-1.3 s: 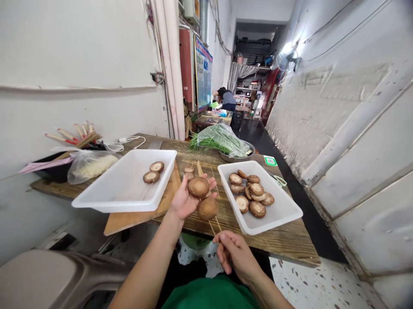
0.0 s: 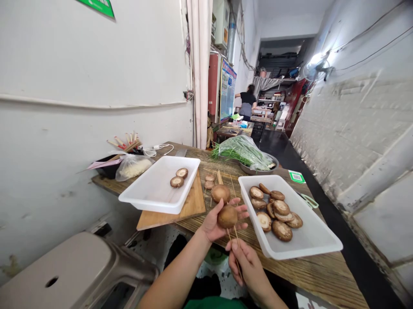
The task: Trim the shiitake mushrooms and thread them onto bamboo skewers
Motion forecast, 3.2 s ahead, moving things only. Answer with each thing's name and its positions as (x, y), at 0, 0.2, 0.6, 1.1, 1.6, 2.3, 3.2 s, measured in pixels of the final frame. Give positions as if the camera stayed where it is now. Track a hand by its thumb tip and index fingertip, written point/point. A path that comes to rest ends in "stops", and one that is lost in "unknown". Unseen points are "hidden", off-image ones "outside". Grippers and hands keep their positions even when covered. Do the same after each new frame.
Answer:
double skewer with two large shiitake mushrooms: (225, 209) (236, 200) (229, 205) (231, 203) (231, 203) (228, 206) (230, 201)
left hand: (224, 198)/(237, 201) (230, 208)/(237, 208) (238, 222)/(238, 222) (238, 227)/(236, 223) (237, 227)/(237, 223) (232, 207)/(234, 205) (236, 204)/(236, 202)
right hand: (234, 241)/(226, 248) (239, 235)/(236, 224) (234, 244)/(232, 223) (233, 232)/(234, 235) (234, 232)/(230, 244) (237, 242)/(232, 253) (239, 234)/(234, 245)

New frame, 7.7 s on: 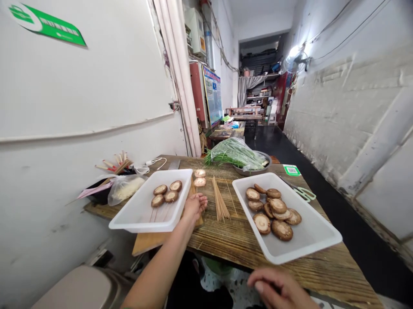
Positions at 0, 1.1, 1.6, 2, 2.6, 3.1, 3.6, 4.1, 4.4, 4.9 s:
skewer with two small shiitake mushrooms: (199, 179) (203, 189) stops
large shiitake mushroom with pale underside: (262, 223) (262, 223) (262, 223) (262, 223) (262, 223) (262, 223) (262, 223) (262, 223) (272, 209) (221, 201)
single bamboo skewer: hidden hidden hidden hidden hidden hidden hidden (349, 284) (352, 286) (269, 277)
left hand: (200, 197)/(202, 194) (210, 232)/(215, 226) (212, 227)/(216, 219) (230, 214)/(227, 218) (236, 219)/(233, 230) (235, 270)/(236, 281) (254, 239)/(249, 247) (274, 217)/(264, 213) (278, 207)/(274, 203) (225, 201)/(228, 197)
right hand: (261, 270)/(254, 272) (267, 219)/(266, 216) (254, 205)/(253, 203) (263, 229)/(255, 223) (264, 276)/(258, 285) (247, 261)/(237, 244) (325, 293)/(304, 272) (356, 291)/(339, 276) (349, 285)/(333, 265) (253, 251)/(242, 245)

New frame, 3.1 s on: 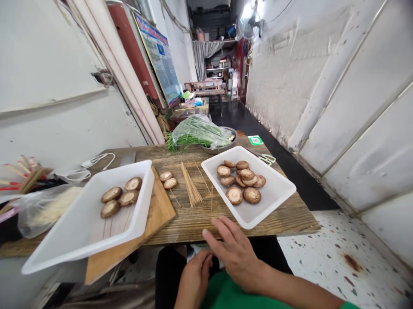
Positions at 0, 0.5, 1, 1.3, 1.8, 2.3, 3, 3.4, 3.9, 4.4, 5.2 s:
large shiitake mushroom with pale underside: (234, 195) (234, 195) (234, 195) (240, 183) (187, 190) (184, 201) (190, 199) (190, 199) (193, 199) (195, 200) (198, 200)
single bamboo skewer: hidden hidden (301, 226) (304, 228) (242, 256) (236, 259) (243, 258) (243, 260) (242, 259) (243, 257) (240, 255)
left hand: (212, 254)/(215, 263) (225, 222)/(222, 229) (243, 190)/(234, 188) (245, 180)/(241, 177) (190, 191)/(192, 186) (183, 198)/(186, 192) (191, 198)/(192, 191) (193, 198)/(193, 192) (197, 198)/(196, 192) (201, 199)/(200, 193) (205, 199)/(204, 194)
right hand: (222, 244)/(209, 232) (287, 244)/(271, 233) (306, 229)/(294, 222) (302, 229)/(291, 217) (223, 239)/(213, 234) (216, 242)/(208, 236) (223, 241)/(213, 236) (224, 241)/(214, 235) (225, 239)/(214, 234) (225, 237)/(216, 233) (223, 232)/(213, 229)

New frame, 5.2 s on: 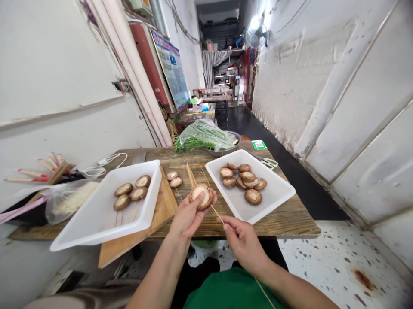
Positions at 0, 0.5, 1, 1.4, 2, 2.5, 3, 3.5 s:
large shiitake mushroom with pale underside: (201, 197) (202, 196) (206, 197) (207, 197) (211, 197) (214, 198) (214, 199) (214, 202)
left hand: (207, 194)/(207, 190) (207, 194)/(207, 190) (211, 194)/(213, 192) (205, 189)/(210, 188) (214, 192)/(215, 189) (217, 192)/(217, 191) (213, 191)/(215, 191) (216, 194)/(217, 195)
right hand: (222, 223)/(214, 222) (220, 221)/(211, 219) (217, 213)/(208, 211) (217, 215)/(209, 217) (218, 217)/(210, 217) (220, 217)/(214, 214) (220, 216)/(215, 219) (219, 211)/(217, 220)

